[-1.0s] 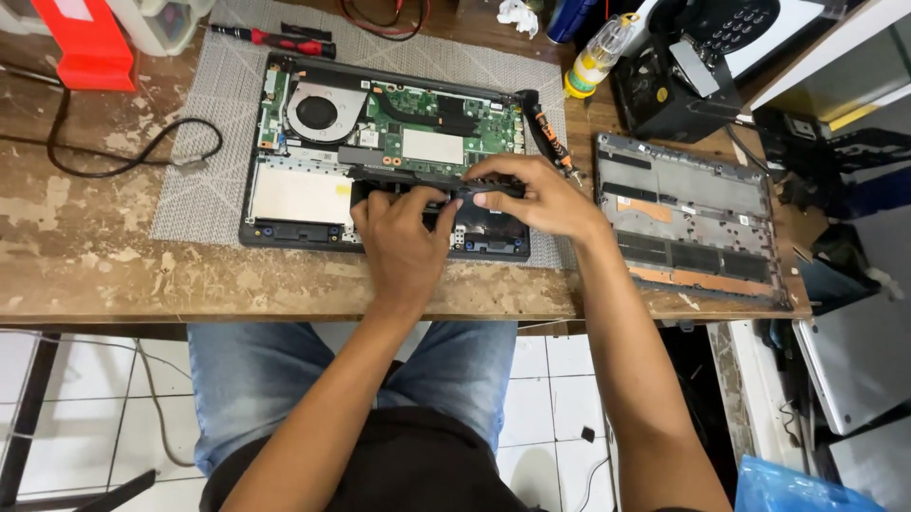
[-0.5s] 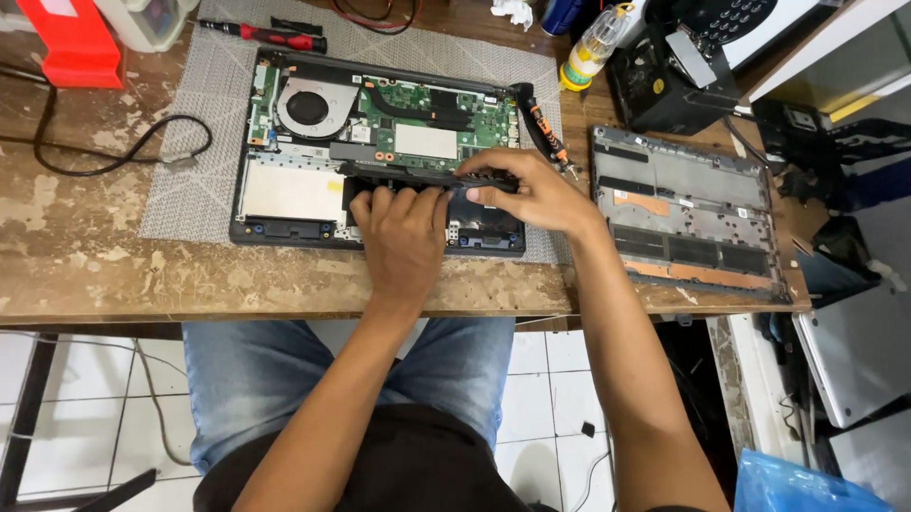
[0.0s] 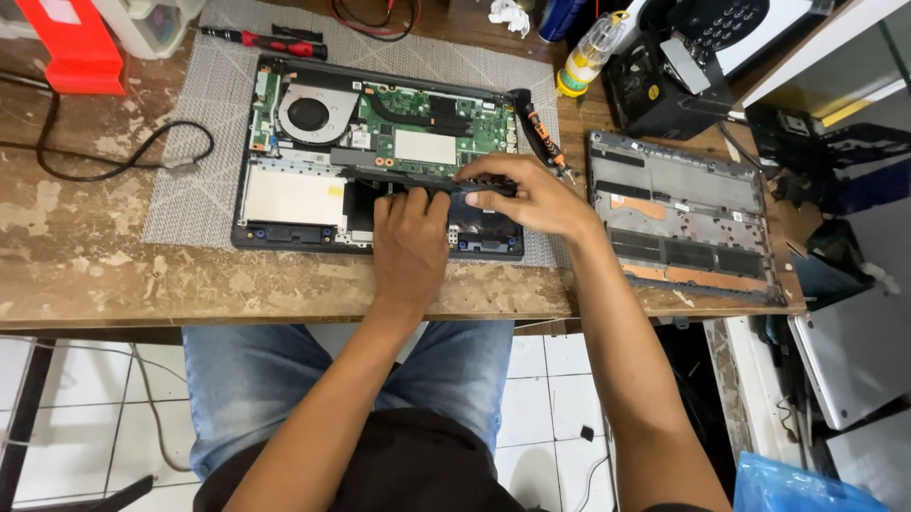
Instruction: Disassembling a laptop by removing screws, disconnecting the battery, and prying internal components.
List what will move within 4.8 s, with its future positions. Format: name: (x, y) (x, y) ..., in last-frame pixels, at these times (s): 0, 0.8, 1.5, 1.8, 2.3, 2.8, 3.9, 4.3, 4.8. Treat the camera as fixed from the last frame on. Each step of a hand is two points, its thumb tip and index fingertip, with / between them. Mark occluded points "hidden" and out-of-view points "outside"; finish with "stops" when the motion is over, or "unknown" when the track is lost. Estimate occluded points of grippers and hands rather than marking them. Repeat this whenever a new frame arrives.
black laptop battery: (427, 181) (429, 181) (429, 175) (430, 179) (428, 176) (430, 199) (425, 186) (424, 190) (424, 195)
left hand: (434, 211)/(441, 209) (442, 222)/(436, 208) (366, 203)/(325, 180) (364, 203)/(353, 172) (350, 200)/(344, 169) (342, 229)/(346, 178) (344, 201)/(348, 168) (337, 198)/(353, 168) (339, 197)/(353, 180)
right hand: (467, 196)/(456, 183) (467, 197)/(454, 177) (471, 187)/(454, 172) (473, 189)/(455, 171) (471, 186)/(455, 169) (470, 225)/(451, 182) (366, 242)/(364, 176) (364, 241)/(363, 180) (358, 235)/(360, 183)

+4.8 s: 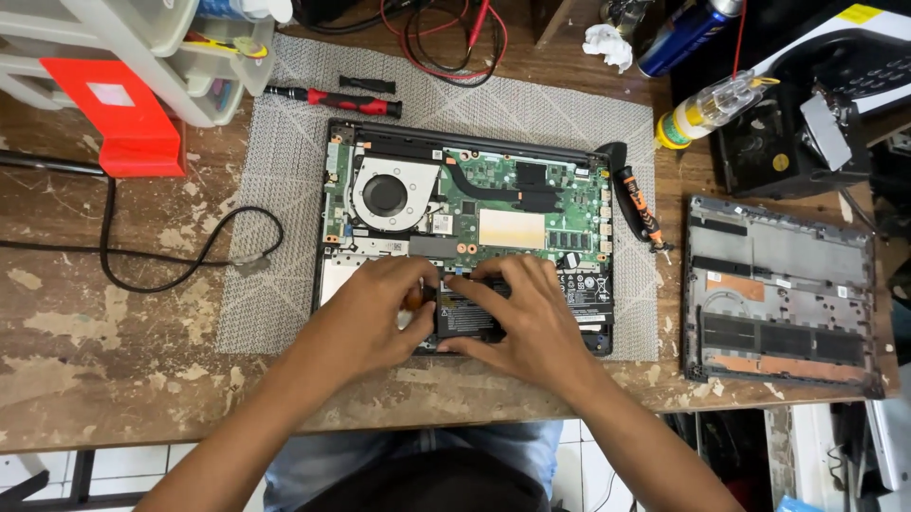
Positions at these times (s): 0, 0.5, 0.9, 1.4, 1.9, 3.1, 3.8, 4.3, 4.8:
black laptop battery: (521, 304) (522, 308) (523, 308) (520, 307) (519, 309) (546, 311) (529, 306) (543, 309) (535, 307)
small yellow tape strip: (443, 303) (442, 301) (442, 300) (442, 298) (380, 282) outside outside hidden hidden
left hand: (428, 307)/(443, 282) (427, 310)/(444, 299) (429, 318)/(436, 304) (421, 314)/(444, 298) (349, 297)/(366, 287) outside outside (512, 354)/(522, 289) (505, 339)/(520, 278)
right hand: (447, 344)/(451, 288) (447, 345)/(454, 291) (444, 345)/(454, 286) (444, 345)/(453, 290) (449, 342)/(453, 284) (593, 338)/(599, 312) (597, 333)/(609, 309) (583, 334)/(591, 281) (571, 341)/(583, 290)

